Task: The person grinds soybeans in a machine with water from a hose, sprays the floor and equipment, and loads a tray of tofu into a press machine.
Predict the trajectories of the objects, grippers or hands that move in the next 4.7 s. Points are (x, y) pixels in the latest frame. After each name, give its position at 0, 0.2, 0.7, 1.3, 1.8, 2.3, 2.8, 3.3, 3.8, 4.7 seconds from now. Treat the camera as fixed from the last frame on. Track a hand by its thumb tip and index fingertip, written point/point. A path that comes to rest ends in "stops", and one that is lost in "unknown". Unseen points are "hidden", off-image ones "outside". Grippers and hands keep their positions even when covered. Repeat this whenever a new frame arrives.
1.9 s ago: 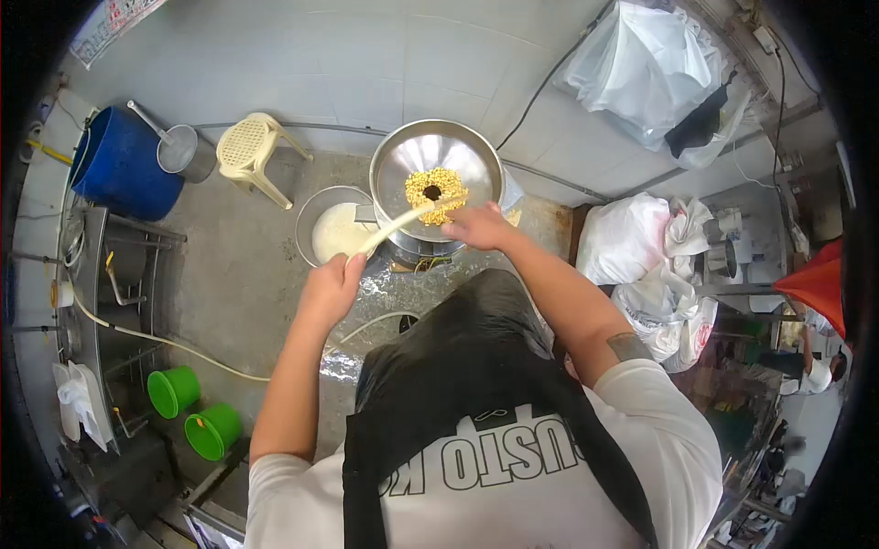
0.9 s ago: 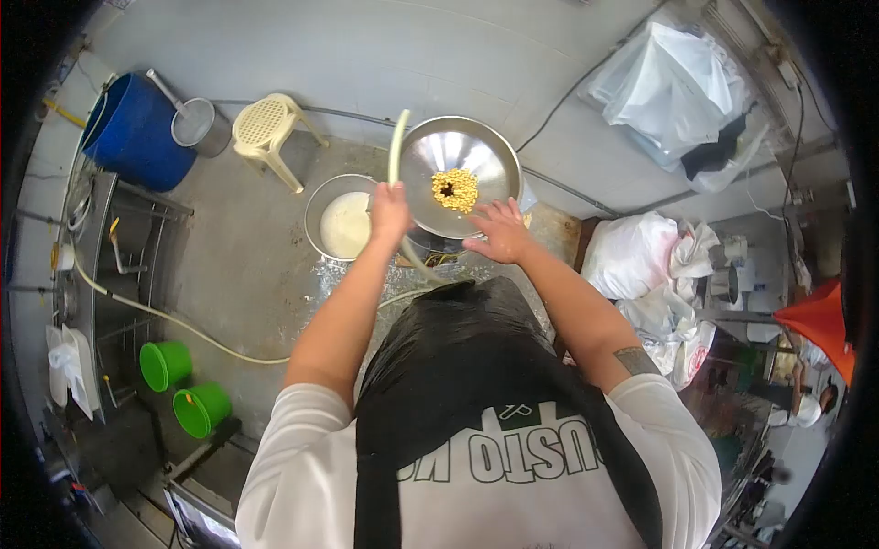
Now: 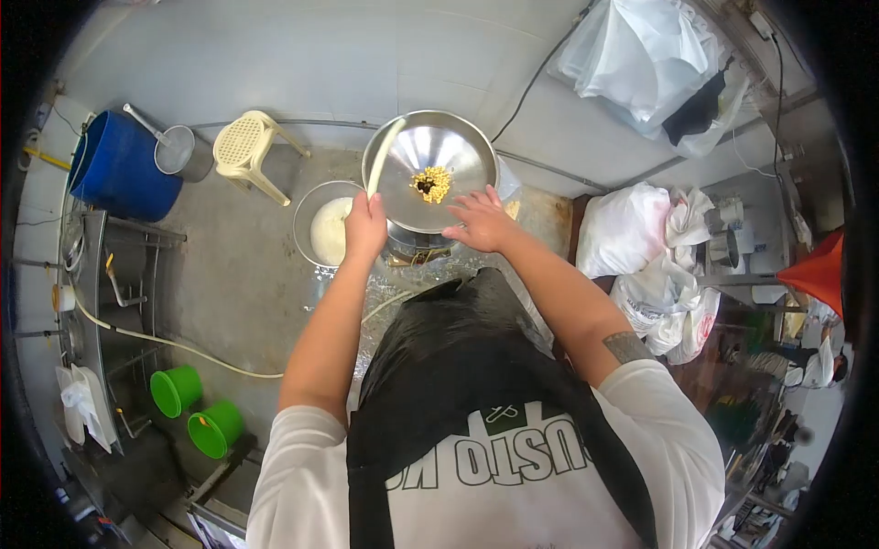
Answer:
pale yellow water hose: (378, 165) (400, 218) (325, 197) (380, 154) (382, 148) (366, 147) stops
bucket of soybean pulp: (511, 209) (511, 209) (511, 209) (511, 209) (511, 209) (511, 209) (511, 209) (511, 209) (511, 209) (494, 195)
translucent plastic chute bag: (507, 178) (507, 178) (507, 178) (507, 178) (507, 178) (507, 178) (464, 196) (483, 193) (491, 191) (499, 189)
left hand: (377, 195)/(373, 202) (385, 241)/(375, 250) (317, 231)/(315, 243) (387, 183)/(374, 184) (392, 175)/(375, 186) (378, 173)/(359, 192) (386, 171)/(366, 191) (388, 168)/(371, 193) (380, 177)/(358, 195) (383, 170)/(363, 195)
right hand: (447, 232)/(451, 207) (447, 232)/(450, 202) (446, 232)/(451, 205) (450, 235)/(453, 207) (458, 234)/(465, 216) (530, 162)/(539, 155) (499, 212)/(489, 209) (513, 204)/(509, 208) (515, 206)/(512, 208) (505, 218)/(507, 218)

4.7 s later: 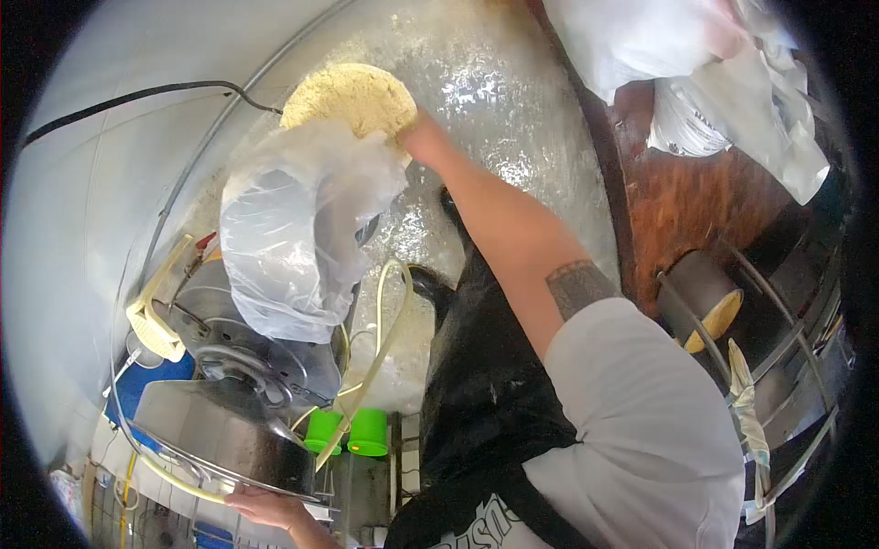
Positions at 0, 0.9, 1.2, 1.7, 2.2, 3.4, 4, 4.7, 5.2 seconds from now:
pale yellow water hose: (192, 490) (190, 492) (195, 497) (196, 498) (229, 495) (472, 532) outside (462, 536) (444, 539)
bucket of soybean pulp: (352, 110) (412, 141) (461, 161) (521, 199) stops
left hand: (223, 501)/(241, 482) (224, 497)/(239, 478) (229, 502)/(243, 481) (231, 502)/(240, 485) (248, 498)/(260, 491) (489, 535)/(499, 529) outside (471, 538)/(479, 533) (451, 539)/(454, 537)
right hand: (400, 128)/(406, 116) (465, 160)/(472, 146) (512, 184)/(519, 171) (583, 264)/(598, 249) (588, 366)/(592, 368) (414, 513)/(402, 502) (411, 504)/(407, 498) (418, 531)/(420, 526) (356, 499)/(350, 490)

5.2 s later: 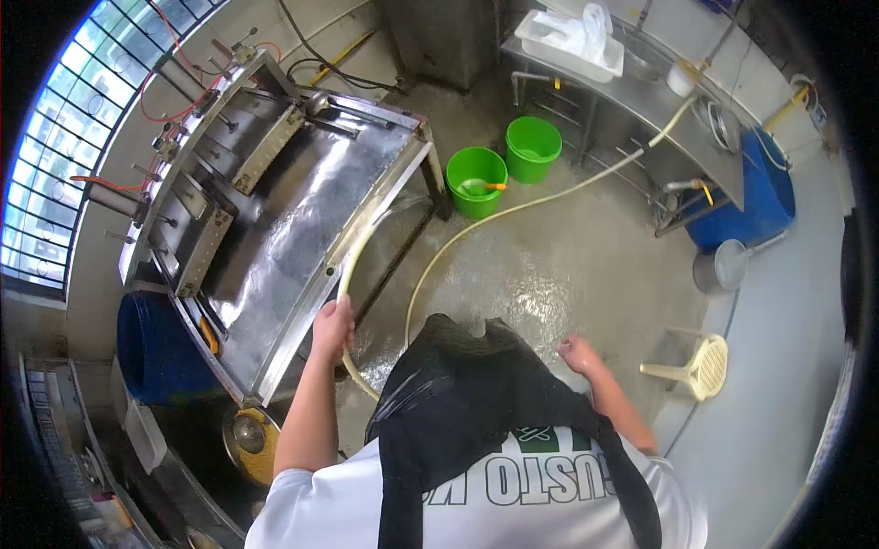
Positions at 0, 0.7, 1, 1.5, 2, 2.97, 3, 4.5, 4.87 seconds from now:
pale yellow water hose: (349, 268) (309, 204) (237, 358) (385, 271) (307, 341) (297, 363) (297, 358) (326, 377) (350, 420)
left hand: (342, 295)/(345, 313) (317, 223)/(323, 229) (249, 368)/(264, 368) (391, 297)/(395, 310) (325, 371)/(330, 378) (316, 380)/(349, 368) (316, 375)/(352, 365) (377, 442)/(377, 439) (433, 480)/(442, 475)
right hand: (558, 347)/(564, 343) (541, 245)/(546, 240) (530, 218)/(530, 218) (460, 179)/(457, 181) (398, 199)/(398, 206) (291, 362)/(267, 353) (284, 366)/(258, 356) (353, 356)/(342, 361) (329, 399)/(320, 403)

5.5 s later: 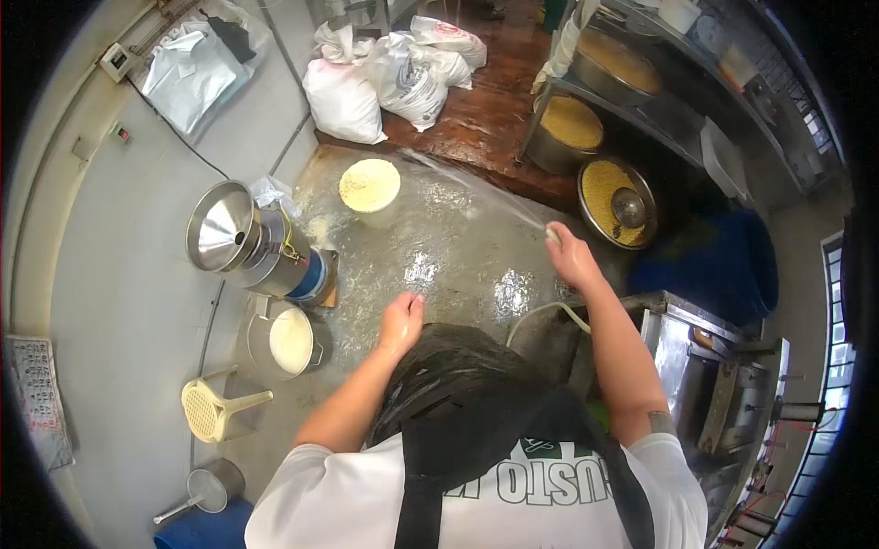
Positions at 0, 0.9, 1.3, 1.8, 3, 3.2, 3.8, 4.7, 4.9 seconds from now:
pale yellow water hose: (555, 306) (603, 306) (623, 307) (641, 270) (639, 257) (627, 265) (634, 307) (611, 257) (613, 254)
left hand: (420, 297)/(416, 306) (504, 231)/(493, 242) (550, 174)/(540, 178) (571, 32)/(557, 22) (588, 13)/(565, 3) (588, 12)/(565, 1) (592, 14)/(573, 3) (593, 25)/(578, 8) (608, 77)/(601, 74)
right hand: (550, 241)/(552, 227) (617, 280)/(619, 277) (643, 287)/(648, 290) (677, 243)/(683, 250) (674, 257)/(679, 263) (653, 258)/(658, 263) (637, 225)/(641, 231) (618, 270)/(623, 278) (621, 272)/(626, 282)

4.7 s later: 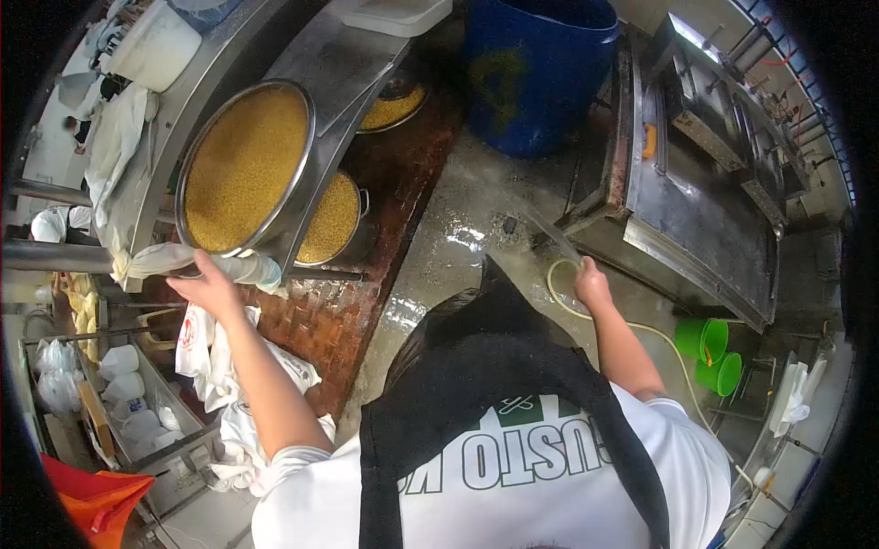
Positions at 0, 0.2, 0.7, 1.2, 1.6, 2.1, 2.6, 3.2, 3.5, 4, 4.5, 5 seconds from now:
pale yellow water hose: (556, 268) (556, 267) (554, 284) (575, 328) (596, 322) (601, 323) (599, 324) (575, 319) (564, 302) (569, 308) (567, 275) (637, 349)
left hand: (196, 253)/(168, 274) (307, 252)/(294, 250) (327, 414)/(330, 407) (322, 403)/(327, 399) (362, 413)/(365, 406) (380, 424)/(385, 417) (403, 358)/(394, 360) (448, 317)/(440, 303) (446, 326)/(437, 316) (438, 322)/(431, 312) (472, 310)/(470, 294) (543, 329)/(538, 314)
right hand: (578, 270)/(583, 258) (585, 273)/(592, 261) (572, 290)/(581, 278) (607, 316)/(615, 311) (628, 302)/(634, 297) (640, 300)/(646, 297) (636, 307)/(641, 302) (587, 299)/(595, 288) (573, 296)/(579, 283) (579, 269)/(588, 256) (573, 263)/(582, 248) (673, 301)/(675, 297)

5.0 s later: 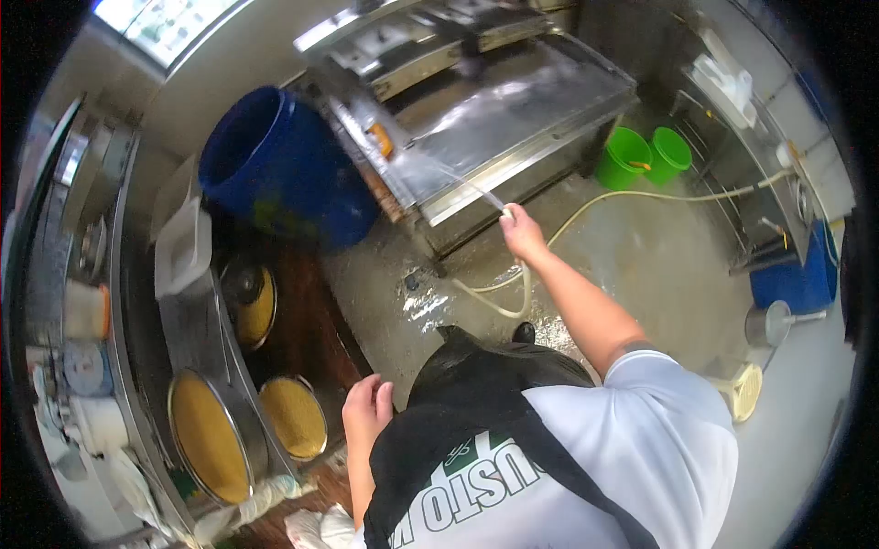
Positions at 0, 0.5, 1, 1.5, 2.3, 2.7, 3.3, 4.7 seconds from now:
pale yellow water hose: (526, 280) (610, 230) (607, 197) (608, 127) (581, 120) (505, 81) (430, 190) (549, 138)
left hand: (386, 386)/(377, 379) (493, 285)/(483, 279) (548, 188)/(540, 182) (551, 142)/(543, 142) (590, 140)/(585, 151) (519, 103)/(523, 116) (433, 207)/(434, 222) (550, 149)/(538, 160)
right hand: (503, 217)/(505, 209) (641, 174)/(638, 175) (582, 143)/(578, 139) (602, 72)/(600, 73) (561, 75)/(553, 76) (559, 103)/(549, 108) (569, 136)/(568, 144) (546, 112)/(548, 118)

